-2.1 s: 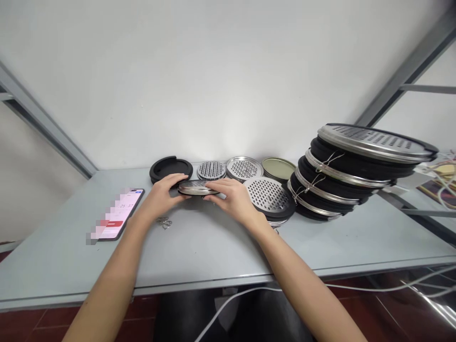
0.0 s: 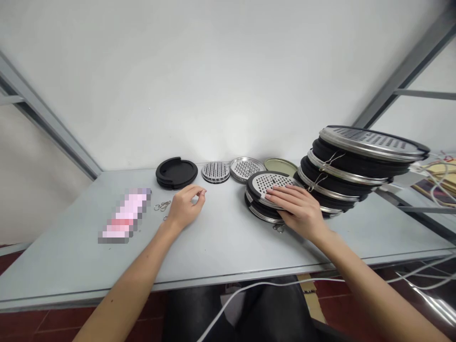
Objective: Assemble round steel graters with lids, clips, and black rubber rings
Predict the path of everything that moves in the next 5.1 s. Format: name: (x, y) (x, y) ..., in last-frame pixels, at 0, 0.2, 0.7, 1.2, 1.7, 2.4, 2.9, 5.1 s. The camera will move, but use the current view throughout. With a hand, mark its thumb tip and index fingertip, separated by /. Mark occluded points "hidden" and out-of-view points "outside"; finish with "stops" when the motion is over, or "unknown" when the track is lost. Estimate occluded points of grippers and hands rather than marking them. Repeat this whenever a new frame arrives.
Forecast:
left hand: (201, 193)/(207, 194) (202, 193)/(207, 195) (203, 194)/(206, 197) (203, 194)/(207, 197) (205, 195)/(207, 198) (202, 189)/(205, 192) (196, 179)/(200, 180) (202, 188)/(204, 191)
right hand: (279, 203)/(265, 197) (273, 209)/(265, 197) (268, 211)/(262, 199) (272, 211)/(267, 199) (251, 222)/(242, 205) (212, 184)/(211, 183) (214, 188)/(221, 173) unknown

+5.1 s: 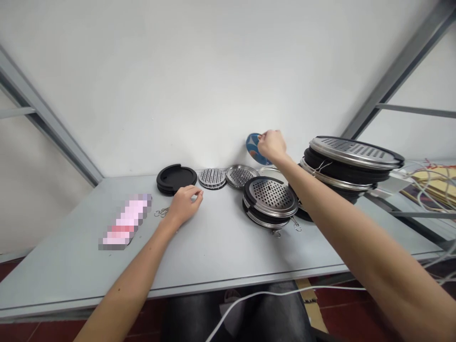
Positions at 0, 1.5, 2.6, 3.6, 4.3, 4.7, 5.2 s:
left hand: (202, 193)/(204, 196) (202, 193)/(201, 202) (205, 196)/(207, 198) (207, 197)/(209, 199) stops

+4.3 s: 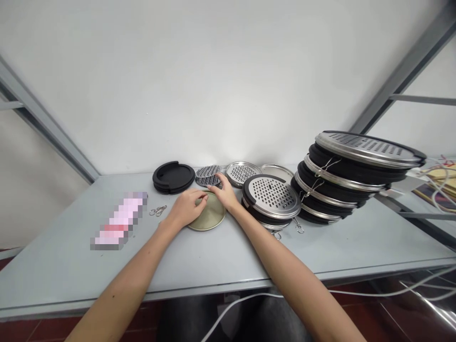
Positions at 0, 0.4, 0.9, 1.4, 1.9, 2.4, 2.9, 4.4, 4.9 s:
thin perforated steel grating disc: (209, 174) (208, 174) (207, 173) (207, 169) (205, 173) (198, 184) (188, 179) (207, 203) (206, 209)
left hand: (205, 197)/(208, 199) (206, 198)/(209, 199) (205, 197)/(208, 199) (194, 187)/(196, 179) (199, 191)/(189, 169) (204, 199)/(188, 166) (195, 194)/(181, 164) (195, 190)/(197, 189) (193, 196)/(197, 188)
right hand: (208, 186)/(212, 172) (211, 180)/(214, 169) (210, 175)/(212, 166) (208, 179)/(215, 164) (214, 188)/(219, 171) (206, 201)/(209, 179) (212, 189)/(217, 173) (218, 187)/(212, 189) (216, 193)/(213, 191)

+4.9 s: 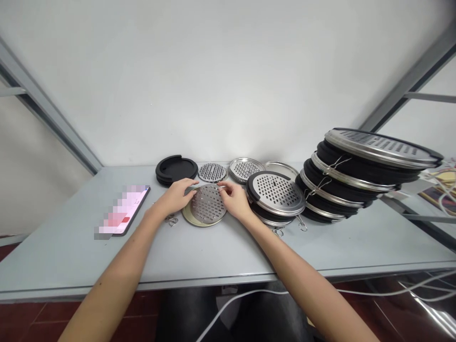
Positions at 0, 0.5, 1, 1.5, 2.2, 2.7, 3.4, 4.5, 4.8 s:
olive-gold round metal base: (204, 207) (201, 213) (203, 213) (203, 215) (203, 215) (205, 215) (205, 211) (213, 214) (213, 213)
thin perforated steel grating disc: (208, 203) (204, 212) (203, 213) (203, 215) (203, 215) (204, 215) (205, 211) (212, 214) (212, 213)
left hand: (195, 190)/(200, 182) (195, 194)/(201, 188) (195, 198)/(200, 190) (192, 201)/(198, 194) (209, 201)/(210, 191) (218, 216)/(219, 200) (207, 196)/(202, 200) (212, 237)/(215, 194) (211, 238)/(212, 187)
right hand: (219, 188)/(216, 186) (213, 197)/(215, 195) (213, 199)/(215, 204) (213, 199)/(212, 204) (219, 185)/(213, 185) (220, 182)/(214, 184) (219, 197)/(215, 193) (221, 198)/(212, 197) (218, 198)/(212, 195)

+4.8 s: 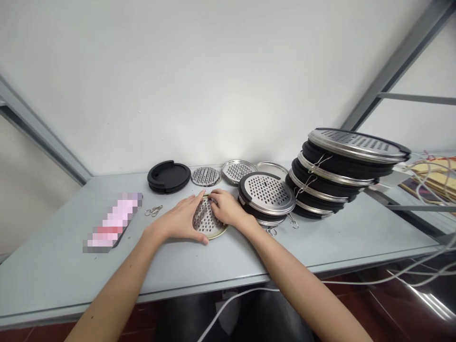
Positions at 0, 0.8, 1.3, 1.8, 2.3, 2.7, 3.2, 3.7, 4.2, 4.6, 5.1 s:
olive-gold round metal base: (207, 218) (205, 216) (204, 216) (204, 216) (205, 216) (205, 215) (201, 209) (203, 207) stops
thin perforated steel grating disc: (207, 218) (205, 216) (204, 217) (204, 217) (205, 217) (205, 216) (201, 209) (203, 207) stops
right hand: (212, 202)/(206, 199) (207, 206)/(207, 196) (205, 202)/(208, 185) (205, 203)/(203, 192) (205, 203)/(206, 183) (207, 203)/(205, 190) (210, 200)/(205, 188) (210, 193)/(211, 184) (212, 190)/(221, 182) (216, 189)/(223, 181) (216, 189)/(223, 179)

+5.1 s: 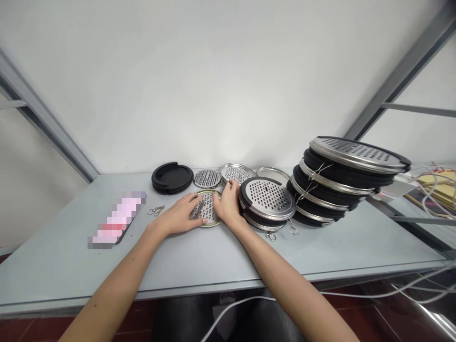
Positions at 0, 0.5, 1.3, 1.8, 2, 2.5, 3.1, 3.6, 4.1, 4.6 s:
olive-gold round metal base: (205, 208) (205, 208) (208, 220) (208, 220) (208, 220) (208, 220) (208, 220) hidden hidden hidden
rimmed perforated steel lid: (236, 174) (225, 175) (197, 179) (205, 189) (205, 191) (203, 190) (203, 198) (205, 209) stops
left hand: (206, 221)/(204, 197) (202, 204)/(203, 195) (188, 186)/(182, 166) (212, 210)/(194, 172) (212, 215)/(202, 174) (208, 216)/(198, 172) (207, 221)/(198, 179) (211, 233)/(208, 191) (209, 231)/(204, 192) (207, 232)/(201, 194)
right hand: (218, 192)/(225, 182) (220, 192)/(216, 180) (211, 190)/(206, 189) (218, 180)/(216, 178) (219, 179)/(216, 177) (216, 182)/(212, 177) (211, 187)/(216, 177) (208, 199)/(211, 187) stops

